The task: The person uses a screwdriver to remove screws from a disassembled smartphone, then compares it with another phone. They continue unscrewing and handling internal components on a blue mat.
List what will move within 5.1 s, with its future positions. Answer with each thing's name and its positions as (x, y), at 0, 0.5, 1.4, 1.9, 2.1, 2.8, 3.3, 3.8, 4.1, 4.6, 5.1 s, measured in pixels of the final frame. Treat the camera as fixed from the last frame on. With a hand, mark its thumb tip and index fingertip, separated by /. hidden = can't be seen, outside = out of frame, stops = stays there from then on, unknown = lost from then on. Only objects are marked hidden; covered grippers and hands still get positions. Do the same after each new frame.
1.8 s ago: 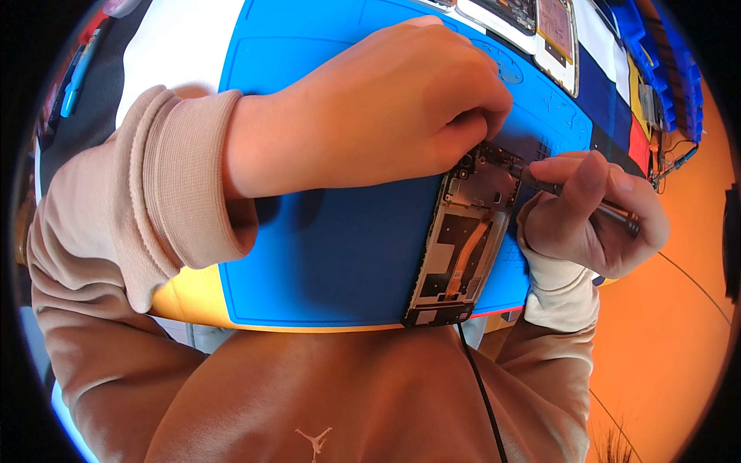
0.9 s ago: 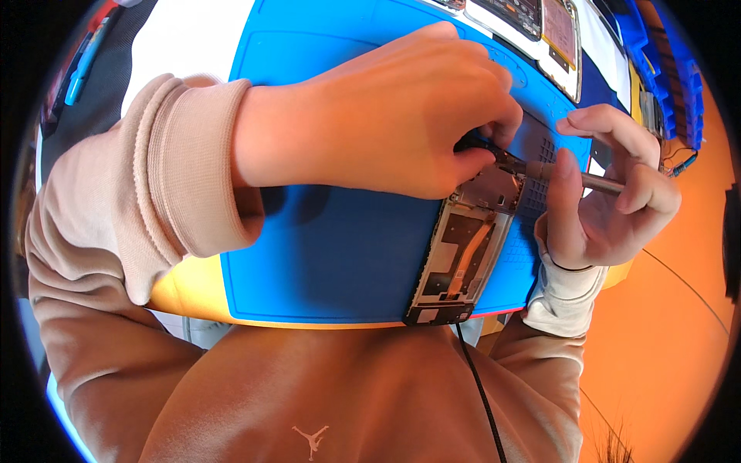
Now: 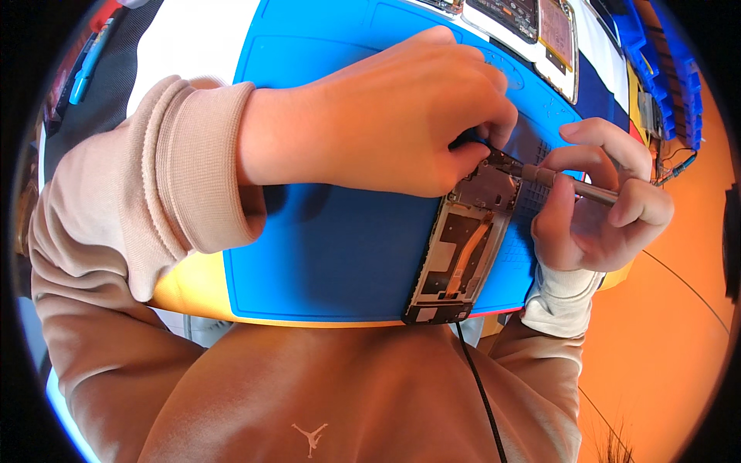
silver precision screwdriver: (556, 181) (557, 189) (578, 185) (563, 171) (569, 169) (528, 131) (605, 126) (622, 155) (602, 153) (593, 153) (584, 154)
left hand: (475, 147)/(480, 145) (470, 154)/(487, 146) (485, 162)/(492, 153) (487, 152)/(475, 131) (507, 156)/(496, 127) (489, 124)/(486, 110) (490, 109)/(481, 105) (499, 95)/(510, 94) (469, 113)/(482, 123) (472, 119)/(485, 128) (475, 122)/(483, 131)
right hand: (548, 174)/(620, 190) (561, 191)/(623, 207) (591, 184)/(636, 200) (512, 160)/(531, 118) (516, 154)/(533, 132) (519, 143)/(530, 133) (597, 114)/(591, 114) (632, 138)/(632, 91) (598, 144)/(610, 101) (545, 131)/(589, 156) (533, 139)/(586, 168)

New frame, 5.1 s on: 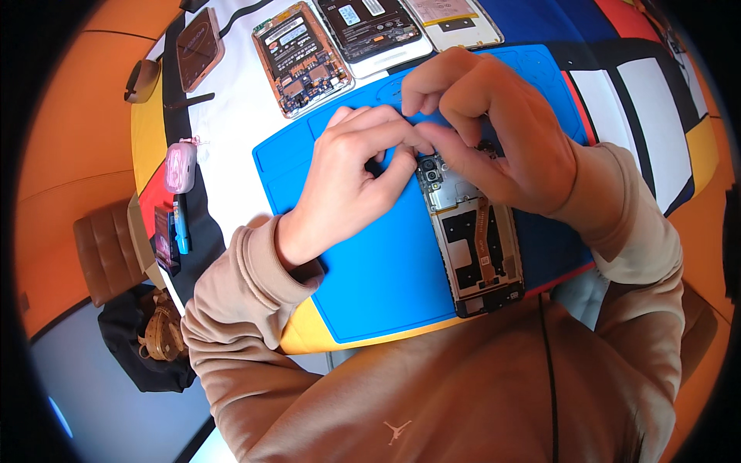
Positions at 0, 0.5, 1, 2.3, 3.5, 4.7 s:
silver precision screwdriver: (470, 119) (467, 125) (468, 118) (495, 124) (500, 125) (469, 158)
left hand: (407, 153)/(420, 154) (409, 151)/(424, 154) (410, 150)/(425, 153) (415, 158)/(424, 156) (437, 162)/(440, 157) (424, 141)/(419, 144)
right hand: (436, 140)/(468, 137) (465, 122)/(475, 120) (457, 135)/(474, 117) (495, 126)/(506, 106) (505, 104)/(548, 88) (483, 145)/(505, 134)

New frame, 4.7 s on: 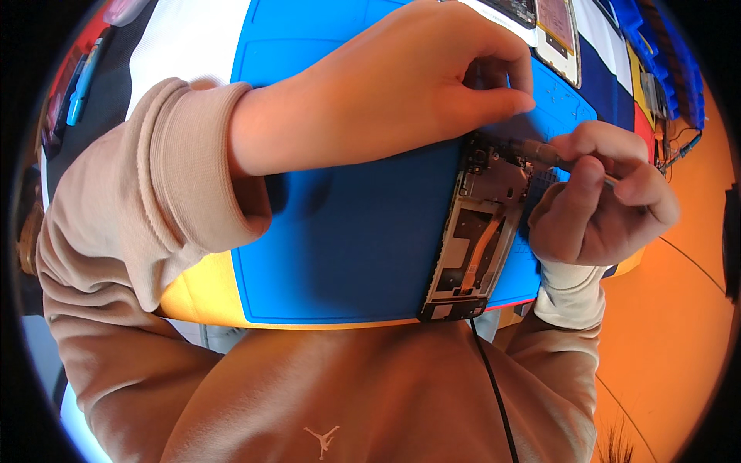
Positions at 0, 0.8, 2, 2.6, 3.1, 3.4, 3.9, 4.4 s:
silver precision screwdriver: (558, 159) (575, 166) (582, 145) (608, 114) (558, 104) (554, 98) (529, 89) (509, 88)
left hand: (551, 113)/(520, 108) (521, 105)/(502, 104) (475, 123)/(478, 117) (432, 106)/(466, 104) (468, 77)/(484, 64) (459, 65)/(481, 51) (424, 77)/(448, 65) (424, 84)/(448, 69)
right hand: (581, 158)/(620, 170) (550, 132)/(617, 169) (590, 136)/(651, 162) (640, 117)/(677, 118) (523, 104)/(521, 76) (495, 88)/(478, 74) (472, 85)/(463, 84) (449, 91)/(448, 82)

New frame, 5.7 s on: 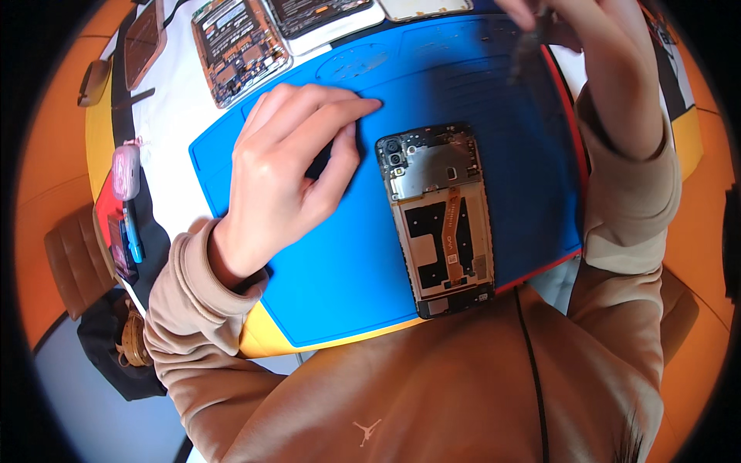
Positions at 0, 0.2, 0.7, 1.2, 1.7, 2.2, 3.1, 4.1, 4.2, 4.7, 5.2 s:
silver precision screwdriver: (529, 46) (437, 85) (425, 128) (463, 125) (452, 151) (460, 148) (430, 151) (428, 160) (434, 157) (452, 116) (455, 95)
left hand: (341, 129)/(369, 111) (340, 143)/(364, 132) (348, 145)/(368, 135) (351, 150)/(370, 122) (363, 158)/(377, 128) (372, 157)/(406, 130) (388, 149)/(386, 147) (389, 154)/(390, 149) (385, 155)/(386, 149) (360, 133)/(383, 119) (344, 149)/(382, 134)
right hand: outside outside (435, 124)/(409, 42) (422, 128)/(417, 92) (428, 147)/(484, 162) (453, 133)/(494, 129) (428, 127)/(454, 135) (426, 135)/(462, 139) (434, 134)/(472, 130) (455, 80)/(501, 73) (464, 60)/(514, 47)

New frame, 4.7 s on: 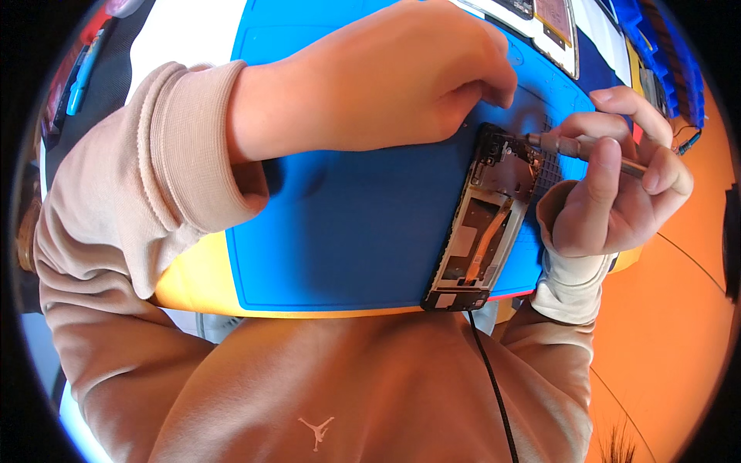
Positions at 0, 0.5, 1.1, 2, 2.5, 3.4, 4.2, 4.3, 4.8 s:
silver precision screwdriver: (579, 149) (571, 133) (557, 119) hidden hidden hidden (607, 123) (613, 121) (620, 147)
left hand: (463, 99)/(489, 102) (431, 100)/(478, 114) (459, 134)/(474, 116) (448, 73)/(473, 65) (437, 86)/(485, 66) (446, 88)/(526, 71) (444, 97)/(495, 105) (444, 105)/(495, 109) (416, 192)/(490, 134)
right hand: (598, 132)/(639, 158) (595, 120)/(629, 140) (508, 122)/(504, 84) (485, 88)/(515, 97) (491, 86)/(515, 90) (510, 77)/(530, 84) (600, 125)/(590, 131) (604, 118)/(592, 123) (657, 116)/(637, 88)

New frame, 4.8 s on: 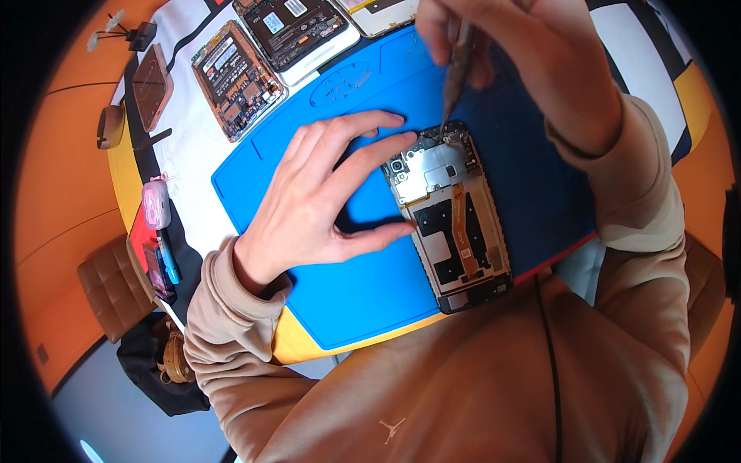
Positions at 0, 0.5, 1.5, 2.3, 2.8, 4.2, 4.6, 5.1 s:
silver precision screwdriver: (460, 60) (488, 167) hidden (455, 161) (464, 129) (458, 177) (449, 186) (416, 187)
left hand: (392, 224)/(403, 145) (395, 212)/(403, 154) (382, 212)/(395, 155) (384, 209)/(403, 150) (391, 215)/(403, 158) (393, 212)/(366, 188) (388, 218)/(369, 190) (383, 214)/(370, 192)
right hand: outside (438, 172)/(421, 161) (452, 168)/(486, 160) (430, 165)/(440, 132) (434, 155)/(427, 97) (415, 195)/(389, 196) (411, 212)/(407, 206) (401, 206)/(403, 197)

